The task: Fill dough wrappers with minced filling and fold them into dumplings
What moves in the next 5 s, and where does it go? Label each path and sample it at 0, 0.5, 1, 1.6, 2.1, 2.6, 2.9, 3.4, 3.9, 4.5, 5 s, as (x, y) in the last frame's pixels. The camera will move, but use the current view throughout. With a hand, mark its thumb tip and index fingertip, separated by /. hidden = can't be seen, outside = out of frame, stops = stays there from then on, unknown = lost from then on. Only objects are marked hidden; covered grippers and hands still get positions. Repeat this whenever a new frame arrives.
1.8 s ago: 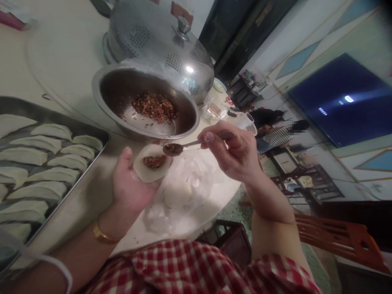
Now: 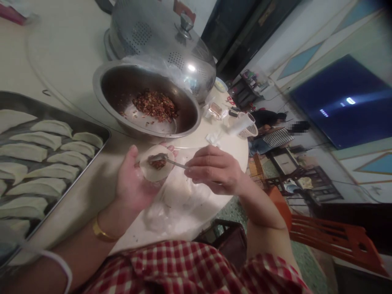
metal spoon: (176, 163) (189, 145) (173, 92) (179, 91) stops
dumpling wrapper with minced filling: (156, 163) (156, 162) (156, 167) (159, 168) (189, 196) (193, 197) (186, 190) (188, 191) (192, 193) (194, 199) (180, 194)
left hand: (134, 150)/(162, 145) (135, 150)/(160, 143) (139, 153)/(159, 149) (148, 151)/(167, 148) (182, 177)/(196, 170) (185, 174)/(203, 168) (177, 169)/(196, 164) (177, 171)/(199, 167) (182, 173)/(201, 167) (182, 175)/(201, 171) (169, 169)/(199, 170)
right hand: (194, 184)/(185, 182) (210, 157)/(201, 157) (176, 81)/(173, 89) (250, 158)/(238, 149) (219, 168)/(213, 168) (205, 206)/(200, 180) (194, 218)/(194, 191) (198, 228)/(196, 197) (218, 167)/(213, 168) (199, 187)/(189, 177) (170, 220)/(173, 187)

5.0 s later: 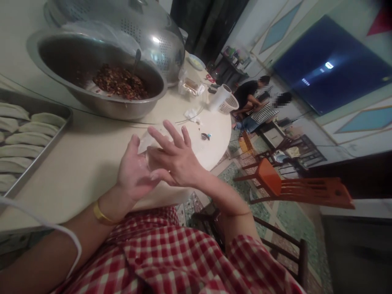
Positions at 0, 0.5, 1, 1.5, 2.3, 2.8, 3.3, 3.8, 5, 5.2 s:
dumpling wrapper with minced filling: (154, 160) (149, 148) (154, 150) (157, 154) (151, 155) (154, 158) (156, 158) (159, 160) (158, 156) (161, 160)
left hand: (138, 138)/(170, 137) (119, 131)/(158, 129) (113, 130)/(155, 128) (122, 135)/(160, 134) (121, 131)/(156, 133) (130, 134)/(159, 136) (133, 133)/(162, 137) (139, 132)/(165, 138) (128, 135)/(163, 135) (133, 139)/(167, 137)
right hand: (143, 178)/(146, 155) (138, 198)/(137, 162) (167, 172)/(145, 167) (144, 198)/(142, 168) (165, 189)/(160, 169) (174, 174)/(171, 156) (178, 170)/(174, 160) (170, 169)/(167, 164) (174, 172)/(174, 170) (179, 169)/(175, 168)

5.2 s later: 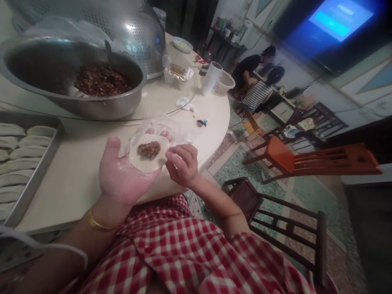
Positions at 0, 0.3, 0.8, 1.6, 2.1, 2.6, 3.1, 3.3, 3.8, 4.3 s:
dumpling wrapper with minced filling: (149, 152) (149, 153) (148, 154) (155, 158) (154, 160) (156, 166) (159, 170) (158, 173) (155, 177) (154, 176)
left hand: (116, 136)/(152, 129) (115, 135)/(152, 129) (119, 137)/(154, 130) (131, 141)/(160, 135) (132, 141)/(157, 136) (147, 154)/(162, 149) (166, 165)/(168, 156) (165, 163)/(169, 159) (160, 166)/(172, 166) (157, 164)/(161, 144)
right hand: (169, 158)/(164, 158) (169, 161)/(163, 161) (160, 168)/(153, 169) (167, 172)/(159, 173) (162, 175)/(161, 177) (158, 176)/(159, 176) (159, 174)/(159, 177) (161, 176)/(159, 177) (163, 171)/(164, 170) (160, 171)/(156, 163)

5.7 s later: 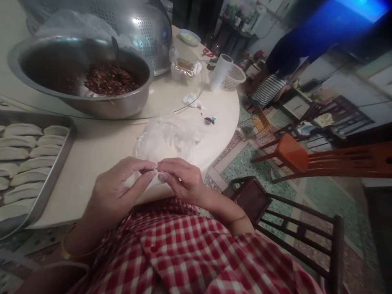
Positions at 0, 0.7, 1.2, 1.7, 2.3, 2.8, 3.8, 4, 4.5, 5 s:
dumpling wrapper with minced filling: (156, 171) (158, 173) (155, 172) (153, 175) (154, 171) (152, 168) (153, 167) (153, 167) (159, 160) (165, 164)
left hand: (148, 173)/(152, 168) (148, 174)/(152, 171) (148, 175)/(149, 180) (148, 174)/(149, 172) (151, 174)/(152, 170) (150, 171)/(152, 162) (143, 171)/(144, 165) (144, 169)/(142, 164) (160, 159)/(154, 155) (168, 164)/(163, 162)
right hand: (159, 177)/(154, 174) (169, 173)/(166, 168) (162, 175)/(155, 172) (157, 182)/(153, 176) (158, 173)/(156, 169) (161, 172)/(150, 160) (165, 169)/(154, 149) (165, 166)/(155, 147) (171, 158)/(162, 139) (175, 156)/(176, 158)

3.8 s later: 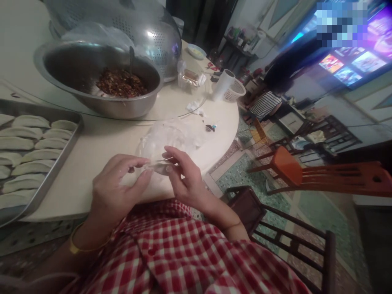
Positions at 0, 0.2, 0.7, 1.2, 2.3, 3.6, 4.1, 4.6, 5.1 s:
dumpling wrapper with minced filling: (157, 167) (157, 166) (164, 160) (169, 164) (167, 160) (172, 165) stops
left hand: (147, 169)/(149, 164) (148, 168)/(146, 162) (165, 159)/(159, 155) (172, 164)/(167, 162) (173, 164)/(168, 157) (178, 166)/(173, 164) (172, 162)/(172, 161) (173, 163)/(172, 159) (180, 168)/(178, 166)
right hand: (169, 169)/(161, 149) (169, 166)/(162, 147) (176, 158)/(169, 140) (179, 157)/(179, 160) (178, 164)/(174, 164) (186, 163)/(178, 165) (189, 164)/(183, 163) (182, 164)/(182, 166) (181, 160)/(180, 164)

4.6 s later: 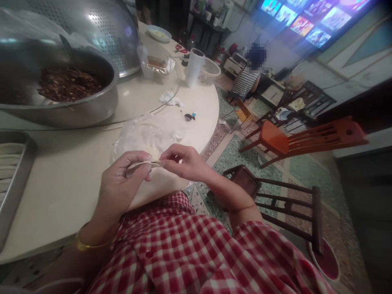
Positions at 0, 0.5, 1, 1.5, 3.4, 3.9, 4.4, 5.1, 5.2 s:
dumpling wrapper with minced filling: (148, 165) (149, 167) (147, 165) (149, 165) (170, 176) (172, 179) (174, 181) (167, 179) (167, 179)
left hand: (149, 163)/(148, 160) (158, 167)/(155, 166) (154, 162)/(150, 161) (155, 162)/(152, 159) (179, 183)/(173, 184) (169, 180)/(171, 180) (173, 181)/(175, 182) (164, 177)/(168, 174) (163, 176)/(166, 175)
right hand: (159, 163)/(160, 164) (157, 159)/(157, 163) (158, 160)/(153, 165) (158, 165)/(151, 164) (168, 153)/(146, 147) unknown

